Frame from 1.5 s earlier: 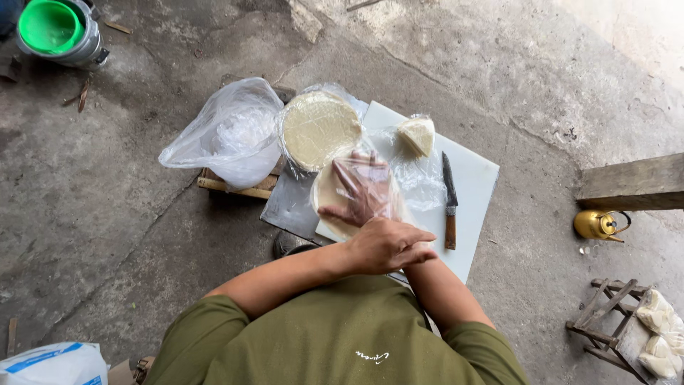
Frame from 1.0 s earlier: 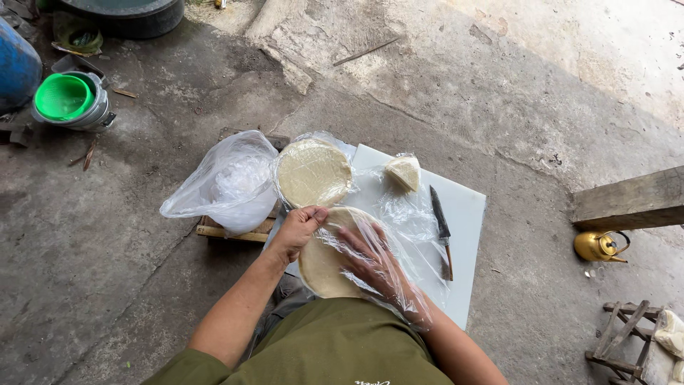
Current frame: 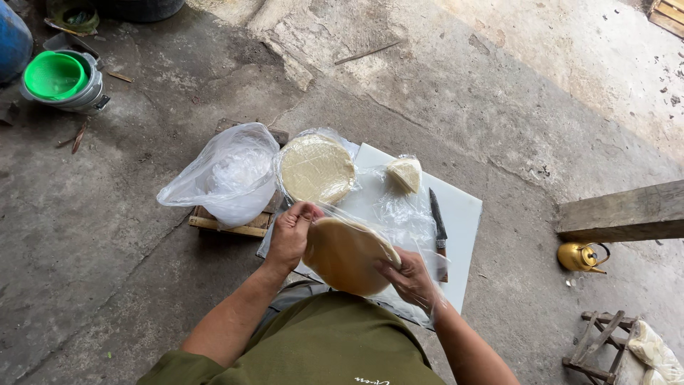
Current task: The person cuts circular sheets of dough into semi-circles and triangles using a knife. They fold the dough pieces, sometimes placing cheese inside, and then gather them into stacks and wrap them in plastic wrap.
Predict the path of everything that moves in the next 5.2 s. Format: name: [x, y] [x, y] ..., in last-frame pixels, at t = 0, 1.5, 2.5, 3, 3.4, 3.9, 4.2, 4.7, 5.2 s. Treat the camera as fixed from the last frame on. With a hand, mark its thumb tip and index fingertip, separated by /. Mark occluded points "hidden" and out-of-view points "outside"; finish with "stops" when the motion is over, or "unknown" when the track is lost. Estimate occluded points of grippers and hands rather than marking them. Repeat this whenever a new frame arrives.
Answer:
stack of round dough sheets: [348, 256] [478, 290] [381, 226] [422, 243] [435, 239] [437, 239] [428, 249] [440, 222] [435, 230]
clear plastic dough wrapper: [374, 259] [247, 173] hidden hidden hidden hidden hidden hidden hidden
left hand: [312, 210]/[321, 218] [249, 180]/[232, 195] [371, 227]/[385, 219] [408, 238]/[426, 211] [424, 252]/[443, 220] [416, 243]/[429, 222] [417, 239]/[422, 219] [432, 241]/[444, 210] [424, 242]/[441, 211]
right hand: [377, 264]/[376, 261] [507, 298]/[510, 289] [396, 240]/[399, 224] [438, 249]/[443, 230] [451, 256]/[477, 234] [457, 237]/[469, 217] [457, 242]/[457, 224] [452, 242]/[485, 221] [439, 232]/[469, 211]

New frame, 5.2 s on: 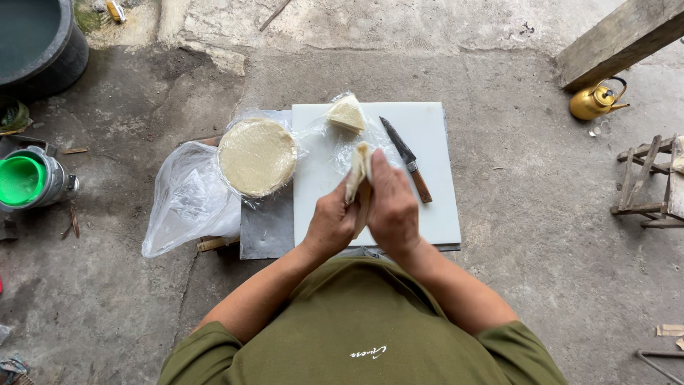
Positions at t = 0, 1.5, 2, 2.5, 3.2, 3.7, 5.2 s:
stack of round dough sheets: [360, 182] [363, 190] [359, 188] [369, 182] [353, 186] [369, 180] [328, 196]
left hand: [361, 197]/[359, 160] [358, 195]/[358, 157] [338, 190]/[340, 169] [364, 198]/[362, 159] [347, 193]/[337, 154] [348, 183]/[338, 155] [314, 204]/[306, 163]
right hand: [364, 182]/[377, 149] [365, 177]/[383, 144] [385, 173]/[377, 154] [363, 179]/[381, 148] [373, 178]/[364, 148] [369, 149]/[358, 127] [334, 170]/[327, 142]

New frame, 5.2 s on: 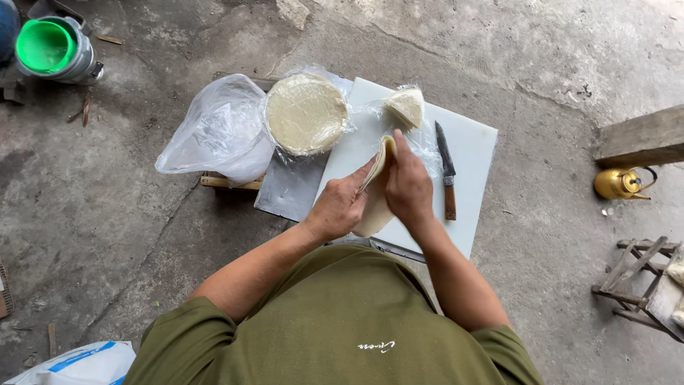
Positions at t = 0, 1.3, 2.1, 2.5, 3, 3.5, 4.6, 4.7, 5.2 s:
stack of round dough sheets: [377, 184] [392, 177] [405, 182] [401, 179] [397, 196] [397, 172] [407, 173] [405, 181] [397, 195]
left hand: [362, 186]/[373, 144] [383, 187]/[397, 149] [396, 187]/[409, 150] [395, 187]/[408, 147] [381, 185]/[386, 167] [396, 181]/[404, 140] [399, 182]/[411, 139] [398, 182]/[410, 141] [389, 186]/[398, 156]
right hand: [392, 162]/[397, 133] [400, 175]/[418, 148] [399, 182]/[425, 161] [404, 179]/[430, 154] [426, 180]/[422, 165] [406, 179]/[425, 153] [406, 175]/[429, 150] [405, 172]/[427, 149] [417, 174]/[420, 149]

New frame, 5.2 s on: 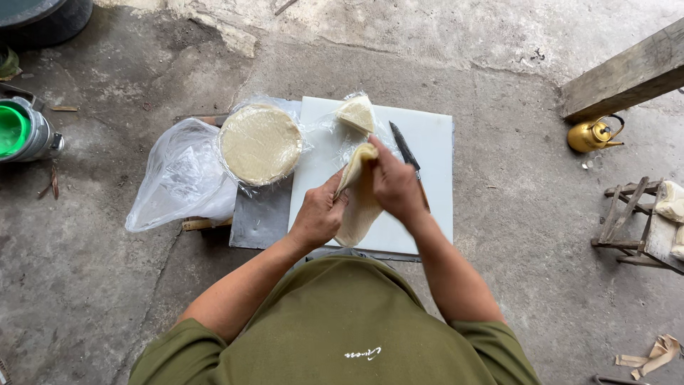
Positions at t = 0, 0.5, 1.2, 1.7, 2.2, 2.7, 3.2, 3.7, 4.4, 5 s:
stack of round dough sheets: [359, 192] [344, 171] [357, 194] [358, 200] [339, 201] [336, 199] [337, 198] [336, 200] [332, 193] [326, 198]
single thin round dough sheet: hidden hidden hidden hidden hidden hidden [349, 204] [384, 226] [332, 186] hidden
left hand: [347, 187]/[350, 155] [347, 178]/[342, 144] [337, 191]/[345, 167] [352, 192]/[353, 158] [328, 181]/[339, 167] [312, 183]/[324, 181] [307, 196]/[314, 192] [307, 195]/[315, 192] [296, 190]/[311, 188] [299, 193]/[309, 191]
right hand: [375, 167]/[372, 142] [359, 180]/[362, 153] [381, 174]/[376, 159] [367, 173]/[371, 145] [356, 176]/[351, 150] [342, 202]/[323, 190] [383, 204]/[371, 196] [419, 230]/[393, 223] [347, 214]/[328, 203] [340, 229]/[328, 214]

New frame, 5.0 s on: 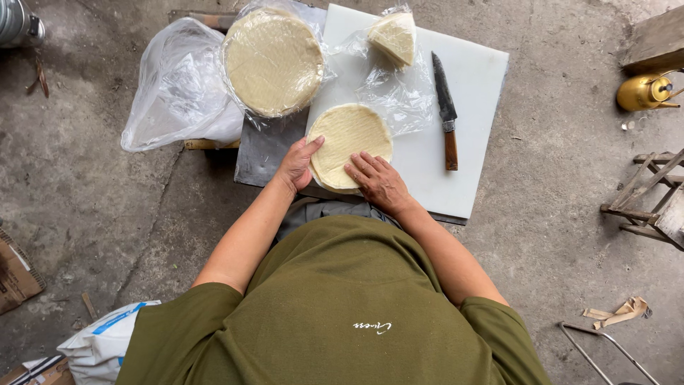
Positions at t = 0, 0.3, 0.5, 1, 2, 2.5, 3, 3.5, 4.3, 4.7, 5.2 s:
stack of round dough sheets: [348, 147] [362, 157] [360, 158] [346, 159] [374, 166] [389, 187] [363, 137] [362, 152] [374, 153] [381, 157] [381, 158]
left hand: [319, 137]/[330, 134] [336, 146]/[344, 143] [332, 149]/[338, 144] [327, 149]/[329, 144] [353, 161]/[363, 146] [369, 172]/[380, 160] [328, 132]/[339, 128] [329, 149]/[335, 150] [355, 159]/[349, 161] [366, 153]/[353, 154] [365, 159]/[352, 155]
right hand: [359, 183]/[347, 165] [367, 203]/[363, 178] [376, 206]/[380, 181] [383, 213]/[394, 193] [399, 196]/[421, 176] [415, 189]/[410, 175] [394, 153]/[394, 143] [395, 153]/[402, 137] [366, 157]/[368, 161] [371, 156]/[374, 156] [378, 154]/[378, 155]

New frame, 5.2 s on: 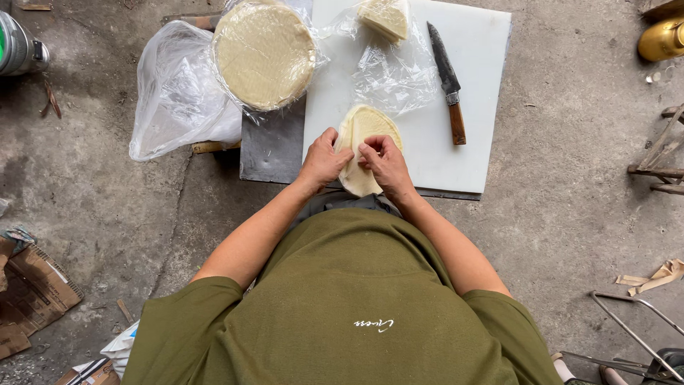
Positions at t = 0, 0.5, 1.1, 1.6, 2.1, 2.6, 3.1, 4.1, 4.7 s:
stack of round dough sheets: [367, 148] [369, 154] [372, 146] [369, 154] [379, 139] [357, 125] [330, 126] [279, 131] [268, 165]
single thin round dough sheet: hidden hidden hidden [376, 157] [408, 142] [420, 140] [433, 155] [418, 151] [418, 151]
left hand: [350, 150]/[338, 148] [362, 143]/[352, 132] [368, 143]/[360, 139] [363, 144]/[359, 132] [369, 125]/[375, 123] [331, 112]/[337, 103] [289, 102]/[293, 93] [244, 121]/[250, 110] [241, 167]/[246, 155]
right hand: [362, 144]/[364, 144] [369, 141]/[369, 140] [367, 136]/[375, 134] [375, 140]/[379, 138] [425, 131]/[414, 132] [460, 136]/[448, 134] [494, 153]/[484, 154] [427, 101]/[455, 84] [336, 104]/[347, 101]

